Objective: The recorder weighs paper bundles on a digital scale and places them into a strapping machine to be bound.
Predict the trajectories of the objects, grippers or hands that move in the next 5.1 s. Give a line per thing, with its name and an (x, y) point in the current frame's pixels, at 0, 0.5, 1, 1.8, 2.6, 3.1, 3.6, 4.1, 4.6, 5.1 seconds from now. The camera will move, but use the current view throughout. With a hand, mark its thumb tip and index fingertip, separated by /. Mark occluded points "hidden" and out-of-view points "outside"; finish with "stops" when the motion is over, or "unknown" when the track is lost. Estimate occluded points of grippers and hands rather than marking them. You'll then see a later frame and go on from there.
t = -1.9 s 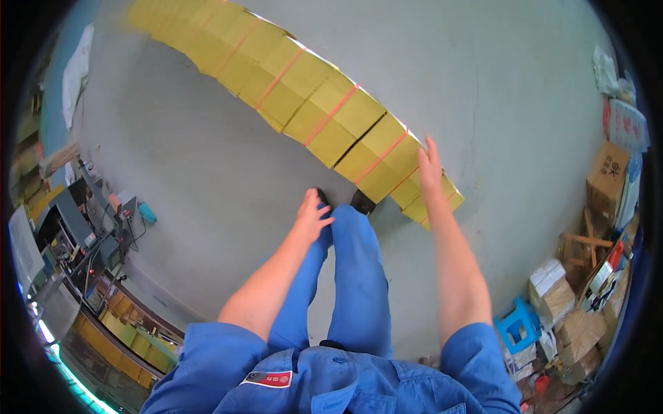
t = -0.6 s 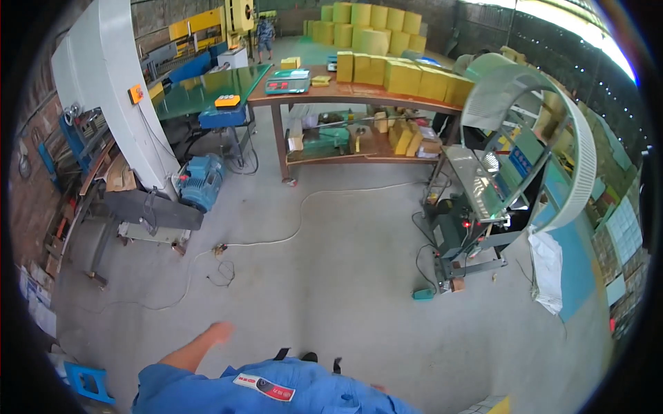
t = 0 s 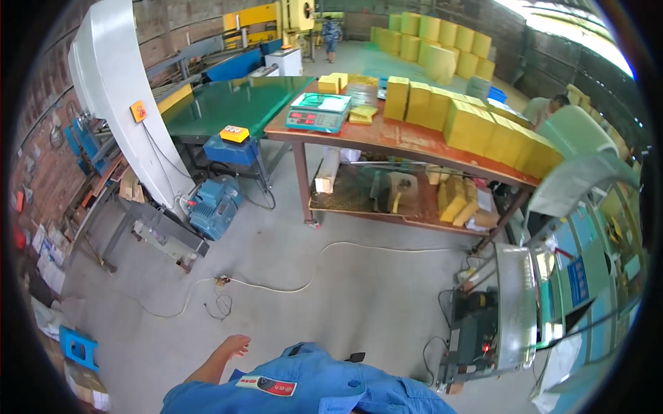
white paper sheet: hidden hidden hidden hidden hidden hidden (332, 102) (329, 99) (357, 85) (442, 98)
white paper sheet: hidden hidden hidden hidden hidden hidden (340, 102) (337, 104) (367, 96) (444, 159)
left hand: (249, 339)/(249, 341) (309, 168)/(306, 165) (342, 111)/(331, 100) (328, 103)/(326, 108) (341, 110)/(336, 103) (339, 108)/(333, 102) (336, 103)/(333, 102) (329, 100)/(328, 102) (351, 86)/(354, 76) (434, 87)/(434, 89)
right hand: (404, 370)/(401, 369) (388, 258)/(385, 260) (380, 173)/(375, 174) (358, 116)/(353, 117) (350, 112)/(348, 109) (349, 110)/(347, 108) (340, 105)/(336, 104) (337, 104)/(335, 102) (372, 99)/(370, 100) (453, 153)/(455, 153)

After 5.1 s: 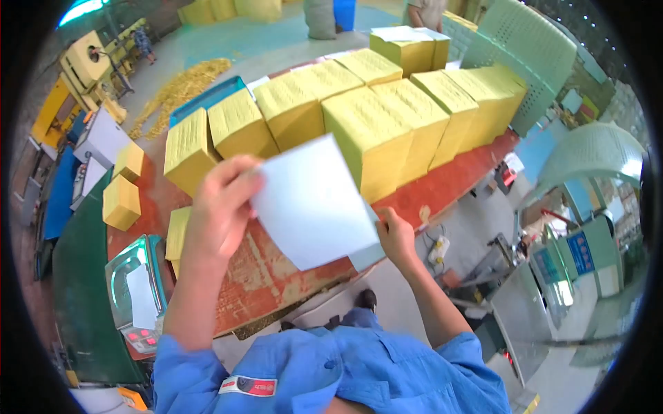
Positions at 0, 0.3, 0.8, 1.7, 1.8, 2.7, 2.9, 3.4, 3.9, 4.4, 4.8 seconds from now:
thick stack of yellow paper: (370, 143) (370, 143) (370, 143) (370, 143) (370, 143) (364, 159) (363, 163) (376, 206) (366, 224) (381, 234) (510, 312)
white paper sheet: (313, 202) (347, 120) (344, 130) (333, 121) (335, 119) (359, 132) (357, 133) (366, 194) (358, 205) hidden hidden
white paper sheet: (368, 248) (357, 235) (360, 239) (364, 244) (364, 245) (382, 203) (377, 209) (387, 269) (375, 263) (402, 275) (518, 337)
left hand: (262, 175)/(265, 176) (321, 91)/(321, 93) (319, 103)/(315, 102) (307, 92)/(307, 89) (309, 91)/(308, 90) (356, 104)/(349, 100) (355, 107)/(348, 105) (366, 162)/(368, 153) (357, 182)/(354, 155) (347, 218)/(360, 202) (496, 279)/(498, 279)
right hand: (377, 223)/(380, 217) (377, 222)/(376, 217) (378, 227)/(375, 218) (378, 230)/(377, 224) (379, 230)/(377, 225) (402, 193)/(402, 188) (397, 198)/(398, 194) (399, 253)/(397, 248) (385, 264)/(382, 263) (419, 282)/(419, 279) (521, 344)/(520, 342)

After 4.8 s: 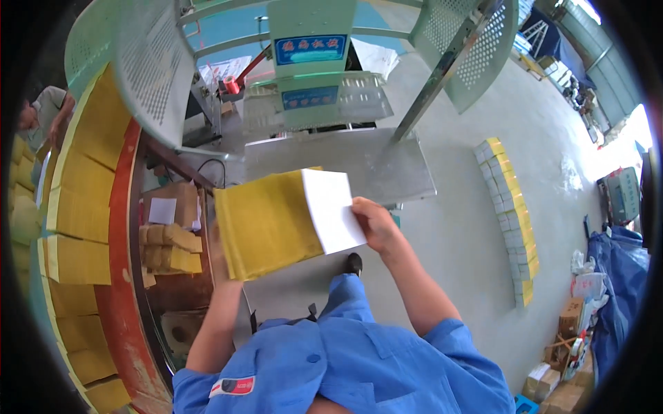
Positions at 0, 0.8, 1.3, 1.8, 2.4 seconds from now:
thick stack of yellow paper: (271, 224) (348, 183) (354, 176) (353, 166) (367, 138)
white paper sheet: (334, 210) (396, 177) hidden hidden hidden
left hand: (220, 227)/(230, 215) (290, 189)/(298, 186) (301, 186)/(304, 186) (290, 175)/(308, 174) (328, 156)/(326, 146)
right hand: (350, 207)/(344, 208) (397, 172)/(389, 162) (402, 160)/(391, 159) (397, 151)/(386, 145) (409, 138)/(409, 136)

